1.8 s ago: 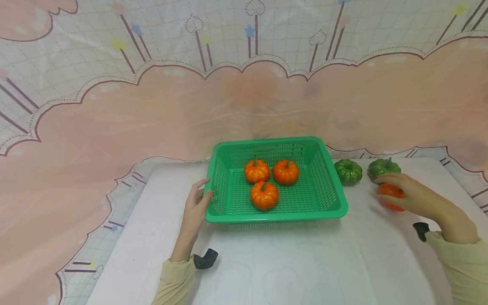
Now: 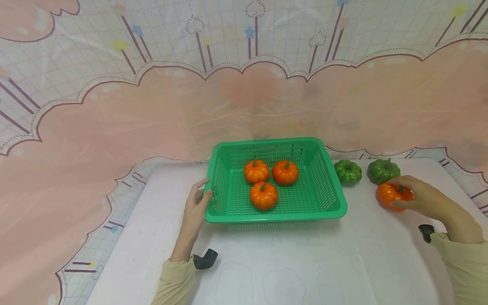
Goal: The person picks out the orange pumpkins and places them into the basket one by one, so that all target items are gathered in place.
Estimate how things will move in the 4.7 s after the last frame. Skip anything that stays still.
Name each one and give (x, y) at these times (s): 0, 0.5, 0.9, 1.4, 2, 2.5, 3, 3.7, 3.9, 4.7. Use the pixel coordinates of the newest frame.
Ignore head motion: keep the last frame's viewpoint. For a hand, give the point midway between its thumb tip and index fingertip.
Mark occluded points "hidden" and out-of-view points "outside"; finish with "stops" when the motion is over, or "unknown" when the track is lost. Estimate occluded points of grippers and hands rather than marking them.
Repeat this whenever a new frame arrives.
orange pumpkin: (394, 196) (394, 196) (392, 195) (386, 192) (378, 187) (373, 182) (367, 179) (356, 176) (353, 174) (341, 170)
right hand: (383, 195) (383, 195) (380, 195) (375, 193) (368, 188) (363, 185) (355, 182) (344, 179) (342, 177) (328, 174)

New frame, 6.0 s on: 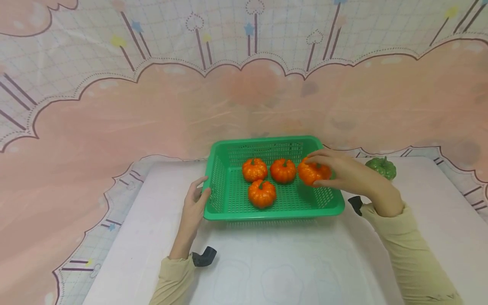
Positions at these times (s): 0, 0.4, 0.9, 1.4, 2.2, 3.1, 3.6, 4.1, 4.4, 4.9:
orange pumpkin: (314, 171) (307, 172) (300, 175) (296, 176) (291, 179) (287, 183) (286, 185) (286, 188) stops
right hand: (303, 175) (296, 176) (289, 177) (285, 179) (280, 181) (278, 183) (275, 185) (274, 187) stops

